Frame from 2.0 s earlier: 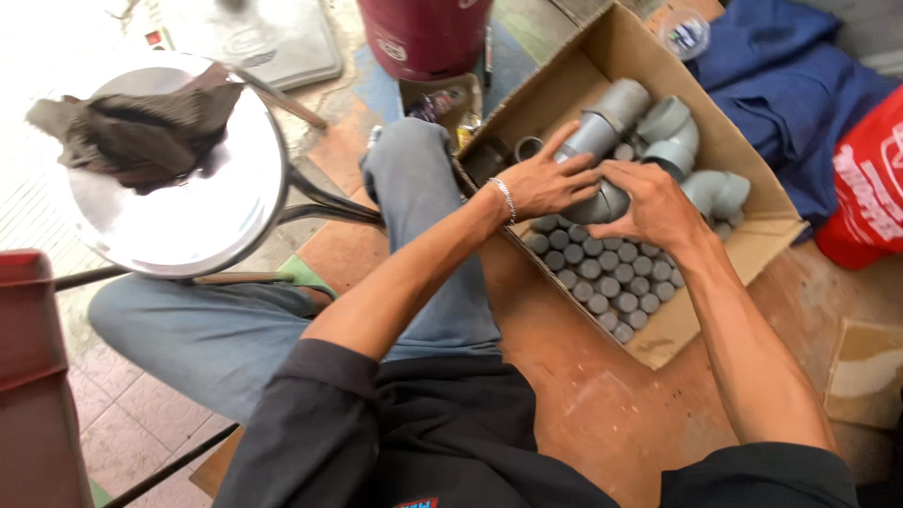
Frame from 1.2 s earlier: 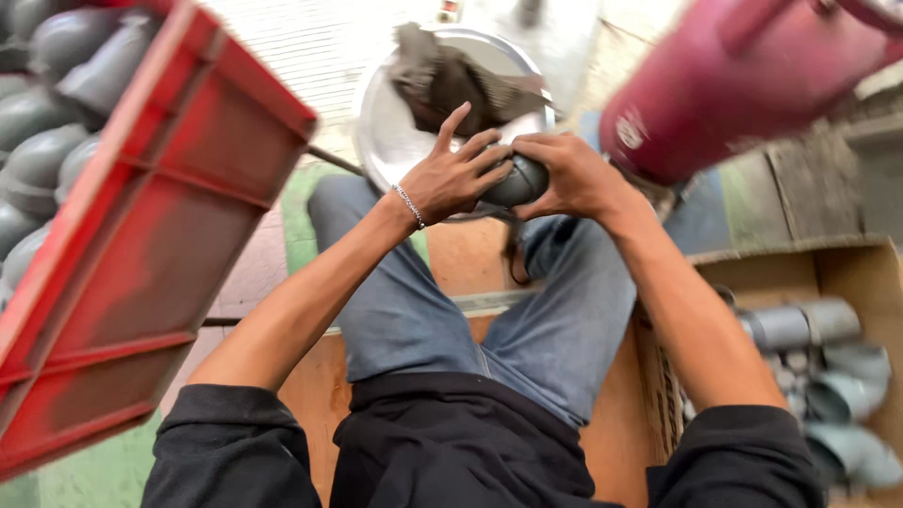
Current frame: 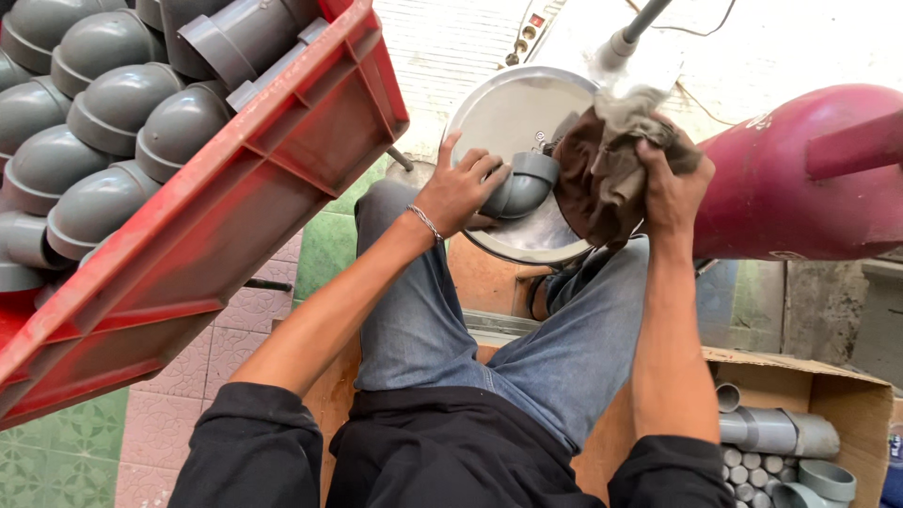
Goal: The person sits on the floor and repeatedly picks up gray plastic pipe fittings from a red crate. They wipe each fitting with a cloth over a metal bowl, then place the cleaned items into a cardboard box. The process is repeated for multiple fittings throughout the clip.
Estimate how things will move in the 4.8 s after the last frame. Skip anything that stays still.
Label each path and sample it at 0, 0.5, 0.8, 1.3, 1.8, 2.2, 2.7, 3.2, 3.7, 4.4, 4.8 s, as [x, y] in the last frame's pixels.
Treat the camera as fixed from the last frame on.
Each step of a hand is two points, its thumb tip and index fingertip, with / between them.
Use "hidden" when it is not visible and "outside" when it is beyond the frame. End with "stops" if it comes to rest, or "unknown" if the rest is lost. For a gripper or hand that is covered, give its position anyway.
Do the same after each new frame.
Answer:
brown cloth rag: [610, 167] [593, 185] [570, 186] [550, 222] [555, 224] [563, 221] [568, 203] [581, 197] [573, 207] [587, 186] [579, 181]
left hand: [487, 220]/[508, 168] [496, 219]/[501, 167] [499, 221]/[504, 166] [496, 184]/[501, 170] [492, 217]/[504, 175] [501, 202]/[506, 178] [499, 212]/[512, 166] [508, 222]/[515, 173] [509, 208]/[514, 169] [508, 222]/[514, 167] [506, 224]/[511, 164]
right hand: [626, 141]/[643, 112] [584, 182]/[603, 149] [552, 200]/[569, 162] [520, 222]/[521, 198] [546, 229]/[557, 195] [542, 225]/[550, 197] [569, 199]/[584, 172] [569, 186]/[571, 168] [576, 224]/[574, 164] [616, 175]/[635, 137] [578, 221]/[585, 151]

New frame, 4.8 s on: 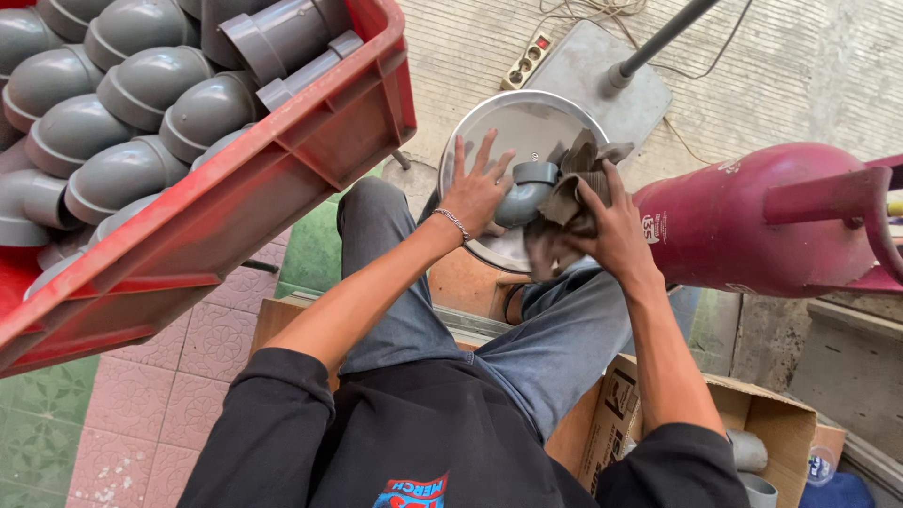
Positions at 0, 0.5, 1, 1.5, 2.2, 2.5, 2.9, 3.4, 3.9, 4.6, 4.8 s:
gray plastic elbow pipe fitting: [522, 195] [524, 191] [518, 179] [514, 168] [515, 163] [524, 146] [524, 153] [531, 175] [526, 178] [540, 185] [536, 184]
brown cloth rag: [567, 202] [575, 228] [562, 202] [557, 192] [544, 187] [527, 192] [533, 186] [558, 186] [547, 183] [564, 195] [548, 191]
left hand: [497, 234]/[508, 180] [496, 232]/[506, 180] [503, 223]/[500, 170] [499, 214]/[498, 158] [504, 208]/[504, 158] [507, 205]/[504, 163] [509, 191]/[505, 165] [511, 225]/[513, 165] [506, 212]/[515, 165] [509, 185]/[522, 171] [511, 181]/[521, 169]
right hand: [562, 239]/[576, 178] [571, 215]/[604, 178] [544, 221]/[596, 154] [567, 178]/[604, 153] [564, 166]/[566, 146] [548, 183]/[545, 166] [506, 170]/[550, 169] [566, 159]/[562, 143] [546, 211]/[524, 178] [585, 194]/[562, 158] [563, 196]/[533, 171]

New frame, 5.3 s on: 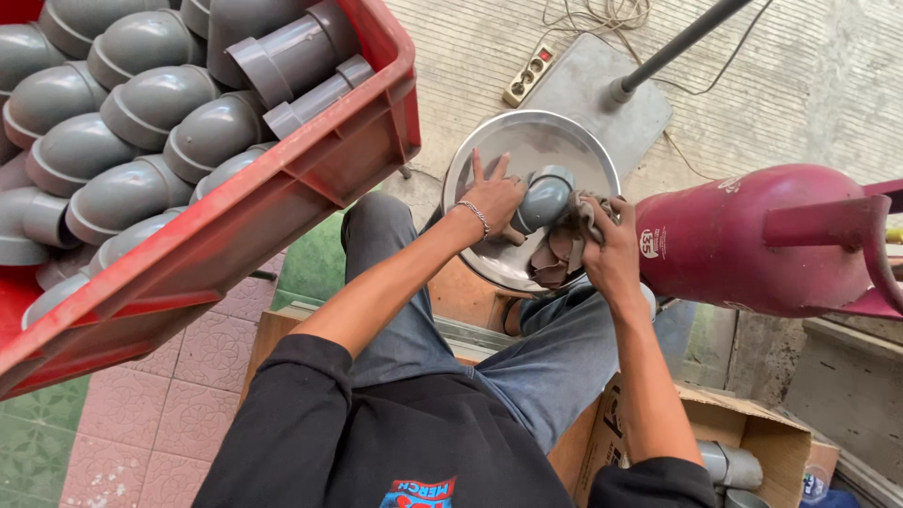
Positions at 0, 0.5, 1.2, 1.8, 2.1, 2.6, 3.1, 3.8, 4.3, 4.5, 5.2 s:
gray plastic elbow pipe fitting: [542, 199] [539, 199] [539, 188] [542, 192] [540, 191] [528, 198] [519, 170] [526, 174] stops
brown cloth rag: [573, 237] [569, 230] [548, 239] [546, 233] [549, 234] [565, 227] [540, 212] [529, 223] [544, 222] [554, 224] [560, 236]
left hand: [518, 232]/[518, 190] [520, 241]/[528, 182] [520, 239]/[526, 170] [507, 213]/[524, 184] [516, 234]/[522, 182] [518, 239]/[533, 171] [508, 202]/[513, 148] [513, 215]/[523, 156] [520, 216]/[525, 152] [522, 218]/[522, 154] [506, 203]/[494, 157]
right hand: [583, 218]/[582, 197] [576, 210]/[579, 188] [559, 241]/[546, 217] [556, 253]/[531, 230] [545, 247]/[530, 226] [573, 210]/[581, 187] [537, 214]/[534, 178] [537, 237]/[515, 201] [558, 229]/[541, 197] [574, 221]/[570, 179] [576, 215]/[589, 187]

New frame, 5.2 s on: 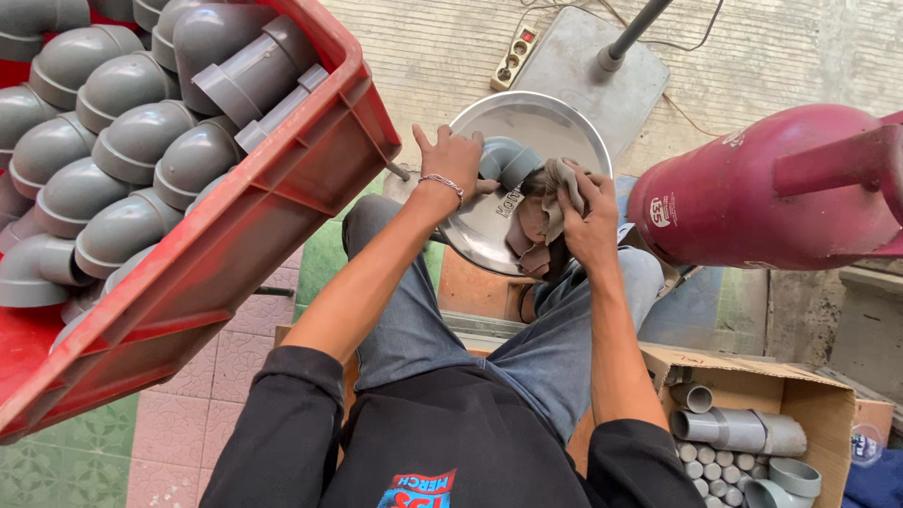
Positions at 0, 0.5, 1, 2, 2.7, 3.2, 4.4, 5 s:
gray plastic elbow pipe fitting: [506, 162] [508, 170] [504, 171] [498, 175] [509, 176] [496, 179] [513, 196] [510, 195]
brown cloth rag: [546, 213] [546, 187] [539, 188] [526, 179] [548, 170] [527, 182] [558, 195] [551, 208]
left hand: [493, 188]/[475, 144] [491, 195]/[485, 148] [495, 197]/[493, 148] [489, 178]/[491, 155] [499, 193]/[494, 154] [491, 175]/[493, 159] [494, 223]/[493, 173] [494, 220]/[495, 171]
right hand: [560, 189]/[568, 159] [567, 185]/[539, 157] [547, 211]/[516, 201] [529, 216]/[516, 218] [544, 167]/[536, 166] [524, 207]/[508, 203] [553, 178]/[564, 166] [547, 171]/[554, 170]

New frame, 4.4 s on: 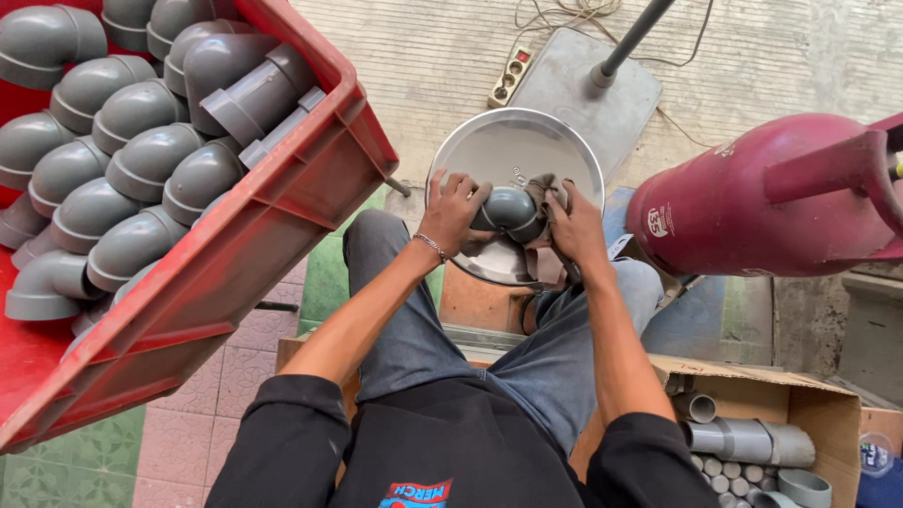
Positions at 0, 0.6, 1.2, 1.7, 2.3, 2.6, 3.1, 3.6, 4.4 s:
gray plastic elbow pipe fitting: [508, 210] [505, 210] [504, 207] [509, 208] [506, 208] [499, 205] [503, 189] [506, 192] [488, 175]
brown cloth rag: [550, 209] [545, 221] [540, 226] [546, 230] [543, 226] [542, 226] [514, 242] [522, 256] [506, 242]
left hand: [490, 237]/[488, 188] [490, 234]/[490, 187] [486, 232]/[494, 182] [495, 232]/[501, 183] [491, 221]/[507, 179] [493, 212]/[468, 182] [497, 201]/[492, 180] [509, 217]/[492, 172] [496, 187]/[483, 160]
right hand: [545, 192]/[555, 181] [540, 186]/[547, 185] [545, 191]/[554, 170] [528, 187]/[548, 185] [534, 185]/[541, 184] [543, 194]/[562, 184] [512, 241]/[524, 216] [528, 229]/[539, 207] [511, 221]/[512, 204]

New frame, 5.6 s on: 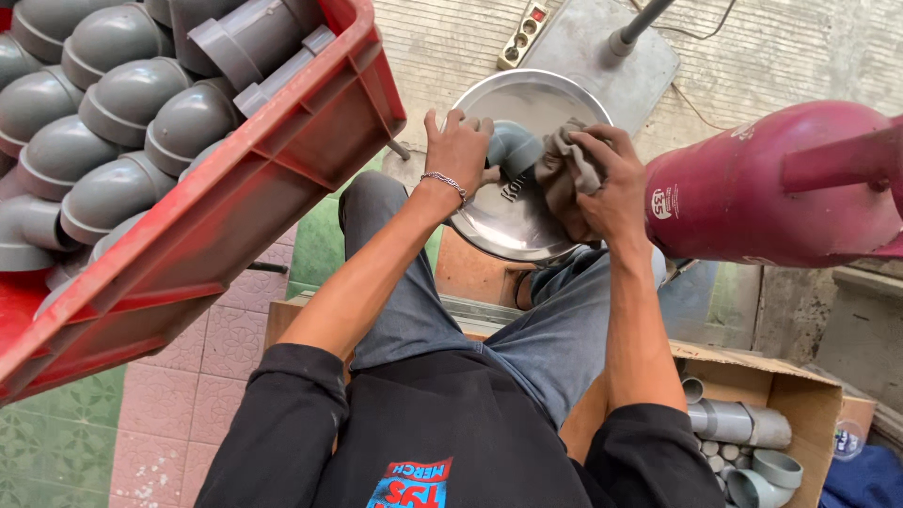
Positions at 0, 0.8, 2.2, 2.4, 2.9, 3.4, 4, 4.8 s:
gray plastic elbow pipe fitting: [511, 147] [512, 151] [511, 156] [512, 168] [516, 154] [519, 161] [516, 172] [524, 178]
brown cloth rag: [569, 178] [543, 167] [529, 184] [539, 175] [530, 191] [537, 196] [540, 198] [563, 204]
left hand: [500, 173]/[485, 131] [501, 170]/[495, 137] [496, 152]/[496, 143] [494, 155]/[495, 149] [501, 156]/[498, 146] [502, 157]/[503, 153] [511, 180]/[508, 152] [503, 164]/[502, 152]
right hand: [567, 160]/[571, 134] [542, 157]/[516, 148] [519, 194]/[502, 177] [535, 151]/[526, 126] [522, 191]/[514, 179] [527, 189]/[521, 183] [541, 190]/[530, 158] [561, 185]/[557, 174]

